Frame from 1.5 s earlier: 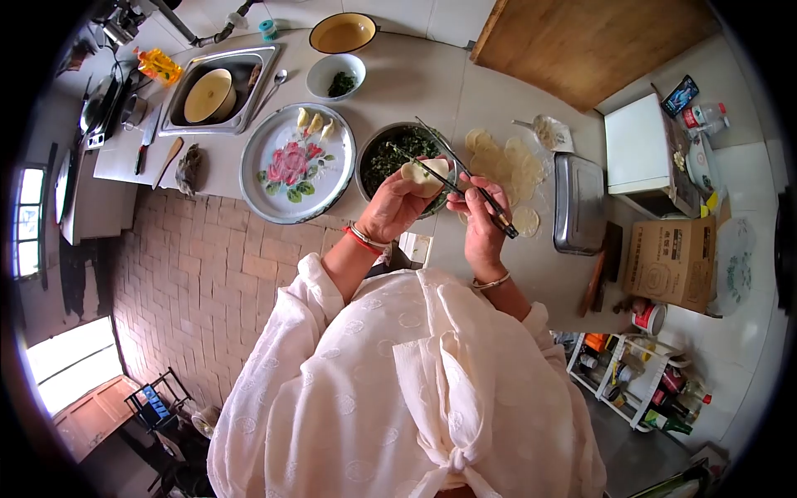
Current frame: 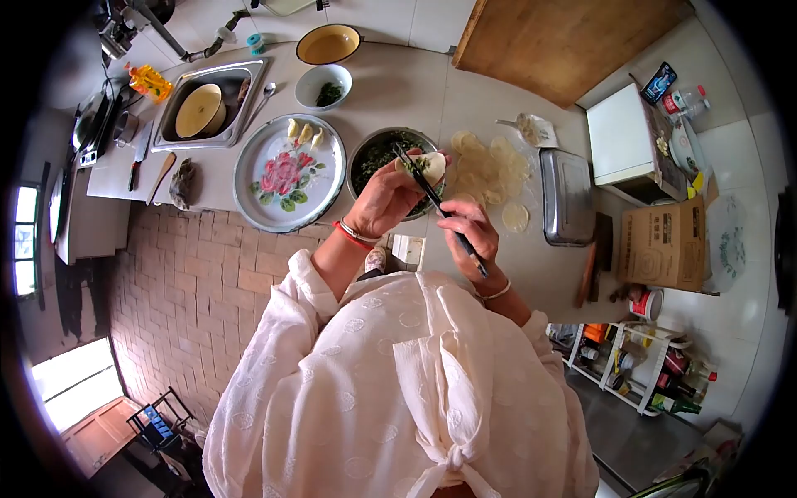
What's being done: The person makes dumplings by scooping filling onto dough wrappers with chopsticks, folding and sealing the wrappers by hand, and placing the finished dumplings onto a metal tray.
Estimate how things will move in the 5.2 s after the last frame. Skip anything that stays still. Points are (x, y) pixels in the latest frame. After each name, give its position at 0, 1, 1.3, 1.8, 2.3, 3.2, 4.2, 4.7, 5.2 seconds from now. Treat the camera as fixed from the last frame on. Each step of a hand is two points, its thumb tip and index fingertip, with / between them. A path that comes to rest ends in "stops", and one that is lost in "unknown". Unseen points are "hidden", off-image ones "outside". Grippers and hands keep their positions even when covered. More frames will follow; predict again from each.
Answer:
pair of dark chopsticks: (438, 207) (474, 195) (466, 193) (493, 210) (469, 205) (454, 201) (435, 200) (460, 180) (450, 193)
round dumpling wrapper: (427, 168) (427, 174) (425, 173) (406, 175) (350, 230) (359, 214) (394, 170) stops
left hand: (418, 181)/(427, 152) (429, 188)/(445, 160) (427, 184)/(441, 156) (408, 185)/(417, 159) (337, 220)/(355, 209) (343, 202)/(366, 198) (370, 151)/(399, 149) stops
right hand: (449, 225)/(443, 222) (499, 202)/(491, 192) (489, 200)/(482, 191) (524, 224)/(515, 213) (482, 204)/(476, 202) (464, 195)/(456, 194) (443, 207)/(437, 200) (485, 179)/(471, 175) (460, 195)/(452, 191)

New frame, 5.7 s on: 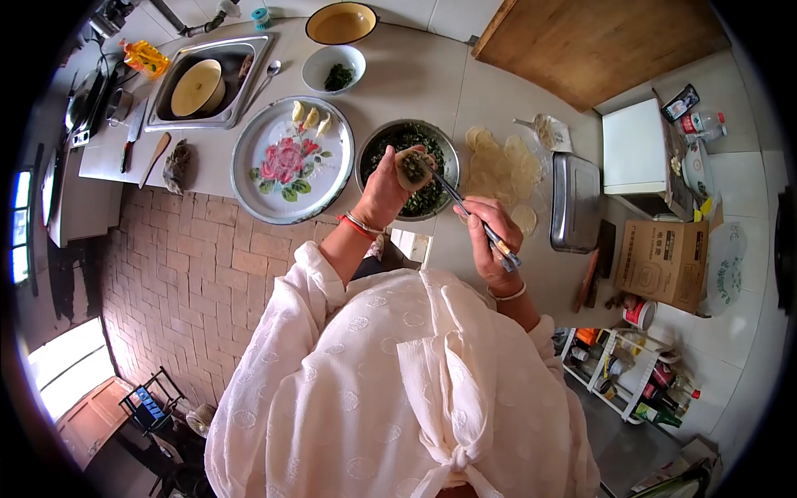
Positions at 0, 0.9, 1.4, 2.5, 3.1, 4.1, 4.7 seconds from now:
pair of dark chopsticks: (467, 208) (484, 201) (482, 202) (455, 216) (459, 195) (544, 234) (544, 234)
round dumpling wrapper: (412, 169) (419, 172) (409, 177) (401, 175) (400, 174) (441, 180) (436, 189)
left hand: (389, 146)/(423, 147) (386, 146)/(430, 150) (378, 152)/(418, 155) (374, 154)/(409, 154) (364, 152)/(408, 152) (409, 162)/(451, 160) (441, 189)/(443, 179)
right hand: (473, 213)/(467, 205) (508, 199)/(494, 194) (511, 197)/(498, 193) (467, 212)/(461, 209) (467, 186)/(459, 187) (443, 205)/(451, 205) (454, 193)/(462, 191)

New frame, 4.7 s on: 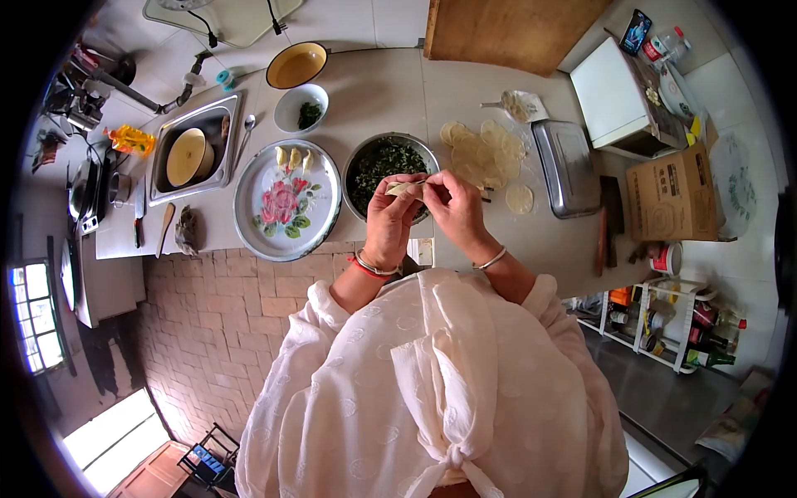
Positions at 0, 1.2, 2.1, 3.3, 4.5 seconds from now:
round dumpling wrapper: (407, 189) (396, 185) (404, 183) (409, 188) (442, 208)
left hand: (410, 187)/(410, 178) (388, 180)/(391, 176) (401, 177)/(405, 173) (399, 183)/(414, 167) (437, 221)/(442, 165)
right hand: (425, 187)/(432, 184) (414, 197)/(421, 199) (429, 188)/(430, 185) (433, 185)/(433, 178) (447, 214)/(452, 205)

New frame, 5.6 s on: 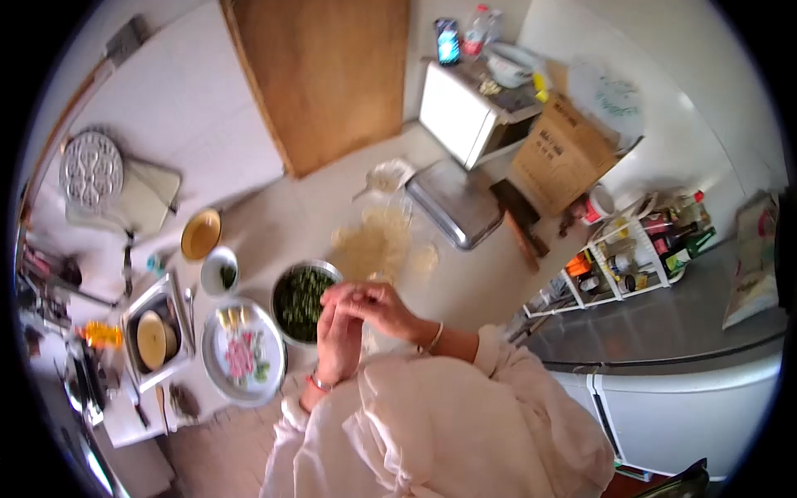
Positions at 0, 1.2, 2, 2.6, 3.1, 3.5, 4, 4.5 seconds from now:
round dumpling wrapper: hidden (319, 337) (332, 342) (331, 337) (332, 336) (328, 341) (318, 332) (294, 343)
left hand: (340, 307)/(348, 291) (320, 344)/(302, 315) (341, 343)/(311, 315) (336, 342)/(307, 309) (340, 339)/(319, 310) (341, 337)/(317, 310) (342, 342)/(307, 311) (316, 352)/(287, 327)
right hand: (344, 303)/(334, 303) (332, 324)/(336, 322) (332, 325)/(327, 328) (328, 327)/(319, 322) (324, 336)/(319, 334) (325, 337)/(322, 337) (317, 341)/(311, 339) (287, 351)/(288, 349)

